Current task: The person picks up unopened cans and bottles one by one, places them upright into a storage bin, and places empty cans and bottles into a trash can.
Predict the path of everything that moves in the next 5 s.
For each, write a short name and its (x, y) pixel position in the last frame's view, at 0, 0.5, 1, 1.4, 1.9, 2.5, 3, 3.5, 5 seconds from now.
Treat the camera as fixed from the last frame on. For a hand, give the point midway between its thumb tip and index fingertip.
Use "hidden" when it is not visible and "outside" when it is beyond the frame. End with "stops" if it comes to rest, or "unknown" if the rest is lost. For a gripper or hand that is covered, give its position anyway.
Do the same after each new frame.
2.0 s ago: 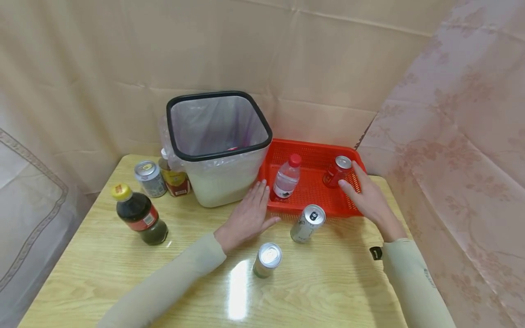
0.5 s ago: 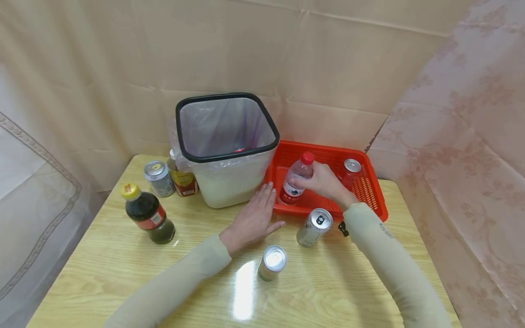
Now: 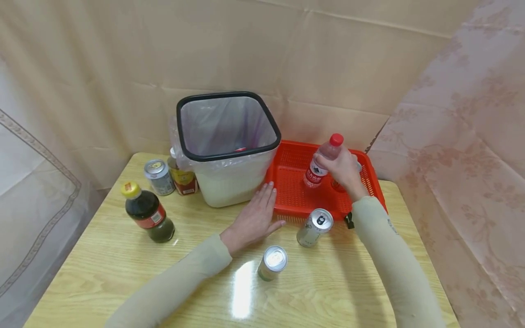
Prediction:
clear water bottle with red cap: (322, 163) (329, 164) stops
tall silver can with dark tab: (315, 228) (315, 228) (315, 228) (315, 228) (315, 228) (315, 228) (314, 227) (314, 228) (361, 192)
right hand: (322, 151) (328, 152) (339, 148) (352, 151) (355, 180) (334, 209) (314, 213) (312, 216) (369, 177)

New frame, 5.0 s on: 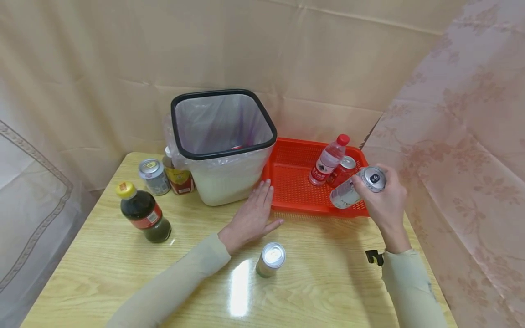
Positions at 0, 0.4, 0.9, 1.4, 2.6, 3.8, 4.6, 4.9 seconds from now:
right hand: (365, 173) (361, 164) (356, 167) (355, 170) (360, 170) (345, 188) (303, 217) (286, 232)

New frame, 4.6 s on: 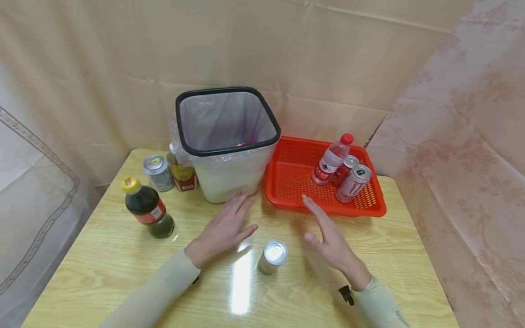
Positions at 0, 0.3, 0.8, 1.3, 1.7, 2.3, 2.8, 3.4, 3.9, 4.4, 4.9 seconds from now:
orange and green can: (272, 258) (272, 258) (272, 258) (273, 257) (278, 255) (300, 241) (325, 226) (371, 195) (373, 189) (365, 192) (361, 195)
left hand: (256, 211) (251, 213) (244, 215) (244, 215) (247, 214) (271, 214) (279, 215) stops
right hand: (305, 216) (288, 230) (264, 249) (264, 257) (271, 252) (295, 235) (325, 218) (379, 182) (382, 177) (370, 181) (364, 188)

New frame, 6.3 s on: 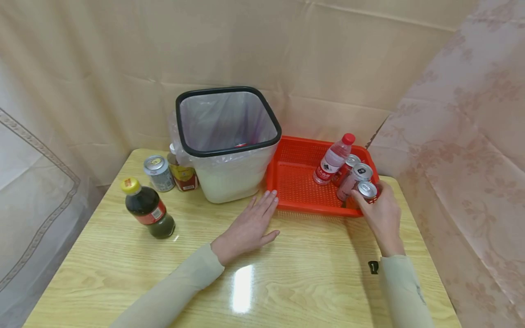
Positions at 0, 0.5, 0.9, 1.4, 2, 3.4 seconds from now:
left hand: (279, 216) (279, 216) (278, 214) (259, 204) (213, 189) (135, 180)
right hand: (367, 187) (373, 196) stops

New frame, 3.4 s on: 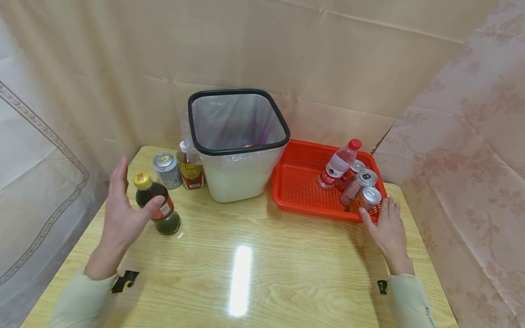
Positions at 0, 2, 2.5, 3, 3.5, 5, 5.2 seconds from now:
cola bottle with yellow cap: (157, 205) (162, 205) (190, 210) (239, 211) (296, 194) (321, 178) (320, 177)
left hand: (146, 176) (169, 193) (202, 205) (256, 210) (311, 197) (333, 170) (331, 170)

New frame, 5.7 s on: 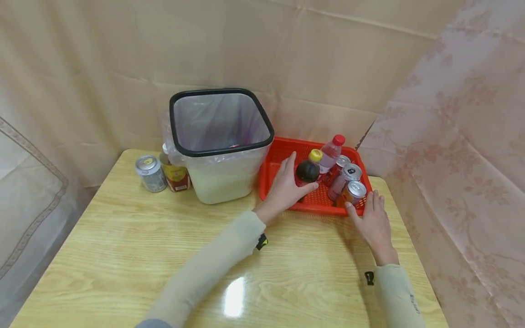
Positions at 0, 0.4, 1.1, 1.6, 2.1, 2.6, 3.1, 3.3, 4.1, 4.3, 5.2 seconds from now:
cola bottle with yellow cap: (305, 176) (305, 176) (305, 176) (305, 176) (304, 178) (306, 177) (324, 173) (326, 173) (329, 173) stops
left hand: (306, 167) (288, 193) unknown

